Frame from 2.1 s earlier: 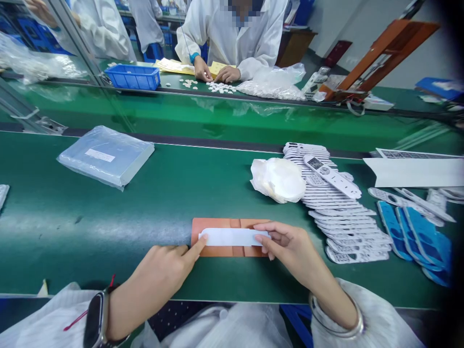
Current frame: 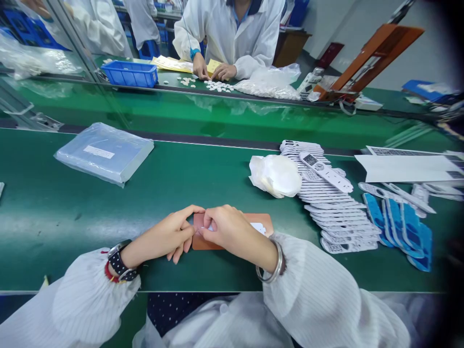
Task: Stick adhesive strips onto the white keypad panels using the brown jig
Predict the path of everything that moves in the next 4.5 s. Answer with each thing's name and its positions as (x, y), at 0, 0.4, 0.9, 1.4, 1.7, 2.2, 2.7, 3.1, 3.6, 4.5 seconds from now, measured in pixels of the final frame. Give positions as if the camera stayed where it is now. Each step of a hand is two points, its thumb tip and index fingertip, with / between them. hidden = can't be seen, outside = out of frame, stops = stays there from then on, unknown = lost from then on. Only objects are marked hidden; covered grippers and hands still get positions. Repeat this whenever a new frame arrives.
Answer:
blue adhesive strip: (255, 228) (236, 231) (213, 235) (218, 237) (218, 236) (236, 232) (255, 229) (255, 230) (242, 230) (243, 230)
white backing paper: (257, 228) (237, 231) (213, 235) (218, 237) (218, 236) (237, 232) (257, 229) (257, 230) (244, 230) (245, 230)
left hand: (195, 231)/(207, 216) (197, 231)/(207, 218) (199, 231)/(207, 218) (200, 228)/(207, 219) (199, 226)/(207, 219) (201, 224)/(207, 219) (202, 224)/(208, 219) (198, 230)/(207, 217) (198, 230)/(207, 217) (201, 225)/(207, 217)

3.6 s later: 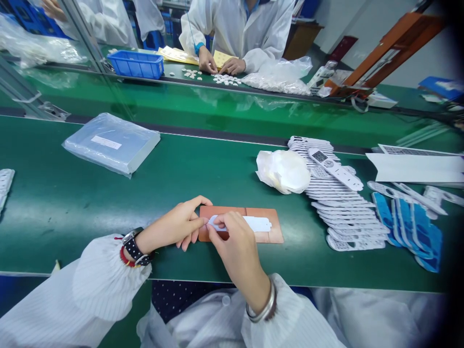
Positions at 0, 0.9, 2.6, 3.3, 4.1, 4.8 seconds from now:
white backing paper: (250, 223) (251, 223) hidden (296, 167) hidden hidden
white keypad panel: (336, 169) (336, 169) hidden hidden (361, 168) (239, 268)
left hand: (204, 222)/(212, 210) (208, 218)/(213, 210) (209, 219)/(209, 210) (211, 220)/(209, 211) (209, 214)/(204, 200) (229, 257)/(230, 262)

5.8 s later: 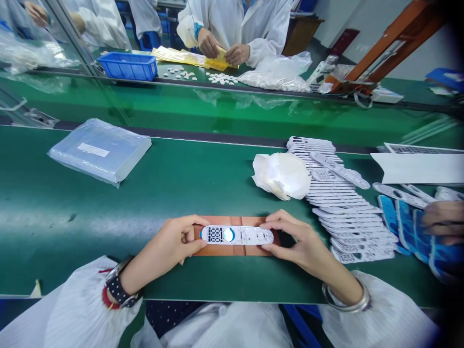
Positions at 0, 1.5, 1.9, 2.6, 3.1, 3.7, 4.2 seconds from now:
right hand: (264, 244)/(257, 230) (247, 240)/(242, 231) (239, 239)/(238, 234) (215, 236)/(214, 237) (210, 233)/(205, 242) (204, 233)/(205, 241) (204, 233)/(205, 245)

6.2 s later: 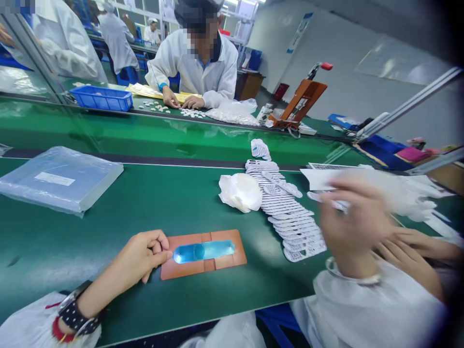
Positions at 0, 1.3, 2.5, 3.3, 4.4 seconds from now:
blue adhesive strip: (205, 251) (204, 252) (175, 255) (200, 252) (201, 254)
white keypad panel: (283, 184) (279, 183) (213, 248) (206, 250) (208, 251)
left hand: (175, 252)/(166, 254) (177, 250)/(165, 254) (173, 248)/(172, 235) (179, 259)/(183, 249) (157, 273)/(181, 262)
right hand: (290, 203)/(286, 204) (276, 188)/(277, 177) (235, 252)/(230, 240) (228, 253)/(223, 242) (229, 241)/(230, 250)

